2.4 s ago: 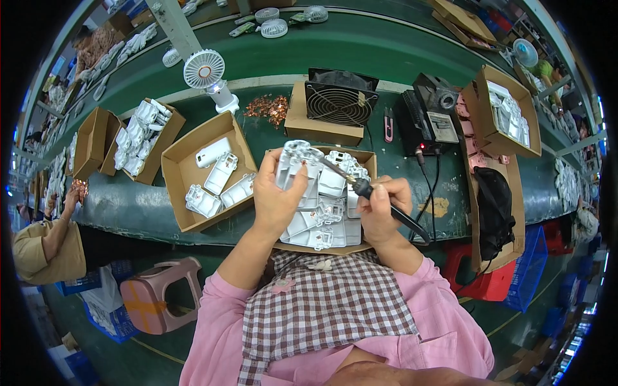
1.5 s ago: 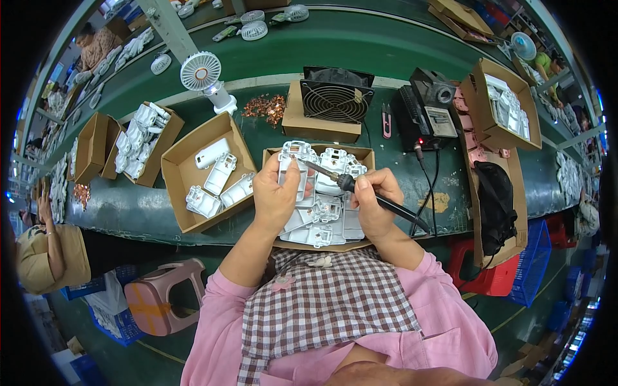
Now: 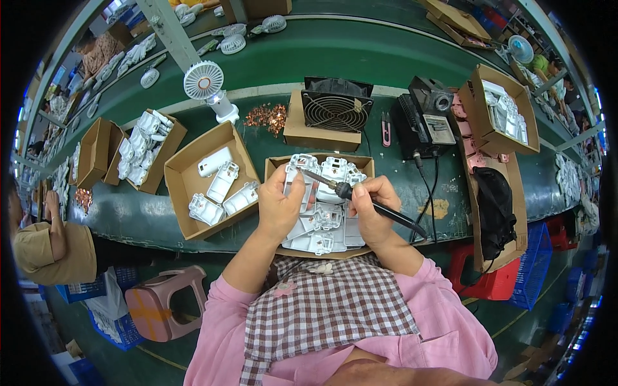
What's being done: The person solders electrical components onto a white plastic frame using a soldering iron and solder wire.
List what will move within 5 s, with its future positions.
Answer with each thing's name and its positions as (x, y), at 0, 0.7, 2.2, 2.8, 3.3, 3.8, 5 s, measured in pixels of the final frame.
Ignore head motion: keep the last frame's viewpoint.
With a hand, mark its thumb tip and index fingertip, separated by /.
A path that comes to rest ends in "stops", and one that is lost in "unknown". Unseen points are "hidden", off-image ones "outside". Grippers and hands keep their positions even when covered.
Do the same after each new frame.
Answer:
black soldering iron: (359, 198) (370, 194) (371, 181) (386, 182) (388, 183) (367, 175) (369, 184)
stack of white plastic frames: (205, 209) (205, 209) (213, 189) (207, 197) (188, 196) (197, 183) (201, 180)
left hand: (302, 174)/(309, 170) (289, 188)/(284, 175) (229, 187)/(209, 180) (204, 184)/(206, 179) (204, 185)/(206, 174) (208, 179)/(207, 168) (193, 178)/(192, 168)
right hand: (357, 188)/(360, 194) (371, 186)/(373, 189) (378, 171)/(377, 179) (378, 168)/(379, 178) (375, 167)/(375, 177) (370, 166)/(369, 175) (364, 169)/(366, 178)

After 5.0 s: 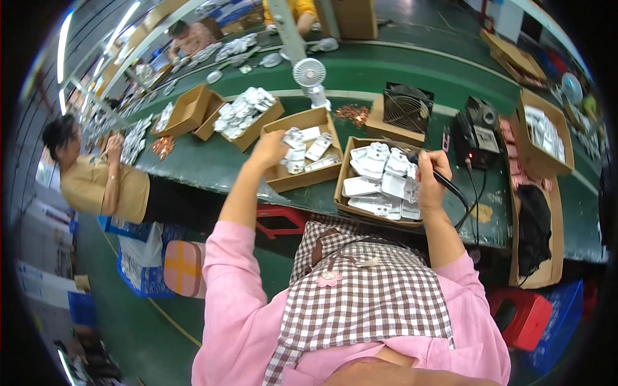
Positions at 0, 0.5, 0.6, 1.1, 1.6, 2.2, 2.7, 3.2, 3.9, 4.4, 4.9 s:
stack of white plastic frames: (293, 144) (292, 164) (288, 166) (284, 177) (311, 170) (298, 145) (290, 161) (283, 157) (305, 148) (315, 168) (310, 167)
white plastic frame: (308, 134) (308, 134) (308, 134) (308, 134) (308, 134) (299, 143) hidden hidden hidden hidden hidden
left hand: (283, 146)/(284, 140) (280, 167)/(284, 162) (277, 171)/(283, 165) (279, 178)/(287, 168) (317, 166)/(317, 162) (292, 153)/(294, 138) (277, 154)/(283, 152) (290, 160)/(287, 148) (308, 150)/(308, 143) (318, 169)/(316, 166) (311, 172)/(310, 160)
right hand: (422, 154)/(423, 163) (421, 163)/(423, 170) (421, 164)/(422, 171) (426, 163)/(426, 169) (427, 161)/(428, 168) (416, 165)/(417, 171) (422, 166)/(424, 171) (425, 167)/(426, 172) (433, 166)/(433, 173) stops

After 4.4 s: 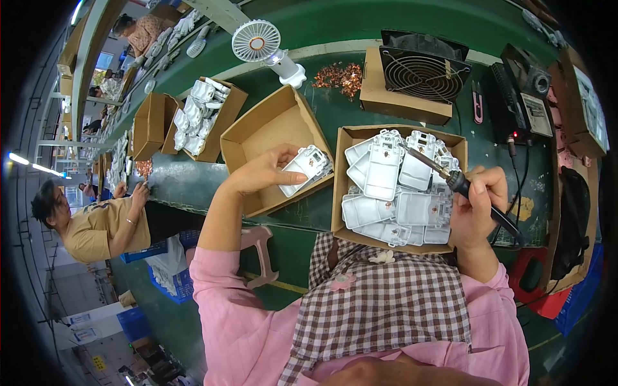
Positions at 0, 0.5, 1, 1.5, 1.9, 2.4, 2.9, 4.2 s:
black soldering iron: (465, 191) (468, 188) (470, 190) (479, 182) (463, 186) (443, 180) (441, 180) (438, 177)
stack of white plastic frames: (302, 170) (295, 168) (294, 151) (298, 139) (355, 128) stops
left hand: (305, 175)/(304, 162) (296, 179)/(294, 154) (293, 166)/(279, 137) (302, 167)/(303, 110) (376, 147)/(342, 106) (376, 144)/(343, 108) (379, 146)/(345, 109) (382, 148)/(348, 110)
right hand: (476, 182)/(475, 185) (479, 181)/(477, 184) (479, 182)/(478, 186) (488, 172)/(486, 177) (451, 186)/(465, 176) (433, 174)/(442, 173) stops

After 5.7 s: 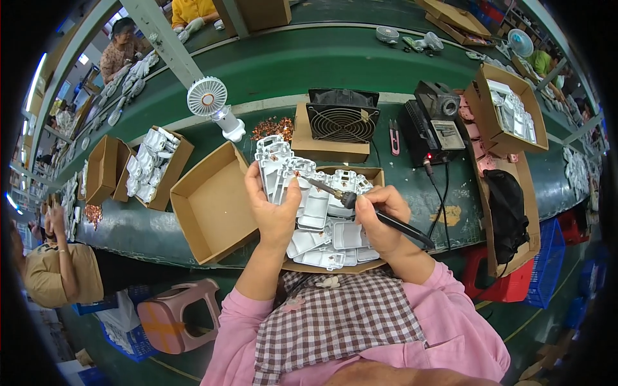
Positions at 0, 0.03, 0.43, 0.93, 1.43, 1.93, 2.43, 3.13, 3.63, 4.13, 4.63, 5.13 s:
black soldering iron: (362, 207) (362, 208) (361, 206) (364, 206) (364, 207) (383, 206) (387, 206) (366, 207) (363, 207) (366, 206) (365, 206) (379, 207)
stack of white plastic frames: (280, 171) (280, 171) (282, 171) (284, 171) (286, 172) (295, 169) (306, 171) (296, 170) (289, 169) stops
left hand: (294, 181)/(263, 160) (294, 181)/(264, 160) (296, 181)/(267, 160) (297, 182)/(269, 161) (299, 183)/(271, 161) (312, 188)/(285, 160) (314, 183)/(298, 162) unknown
right hand: (357, 203)/(364, 203) (356, 202)/(363, 202) (354, 201)/(362, 202) (358, 200)/(365, 201) (359, 199)/(366, 202) (385, 202)/(389, 201) (393, 202)/(394, 199) (360, 200)/(368, 202) (354, 199)/(362, 203) (361, 197)/(368, 201) (359, 196)/(366, 201) (379, 202)/(382, 202)

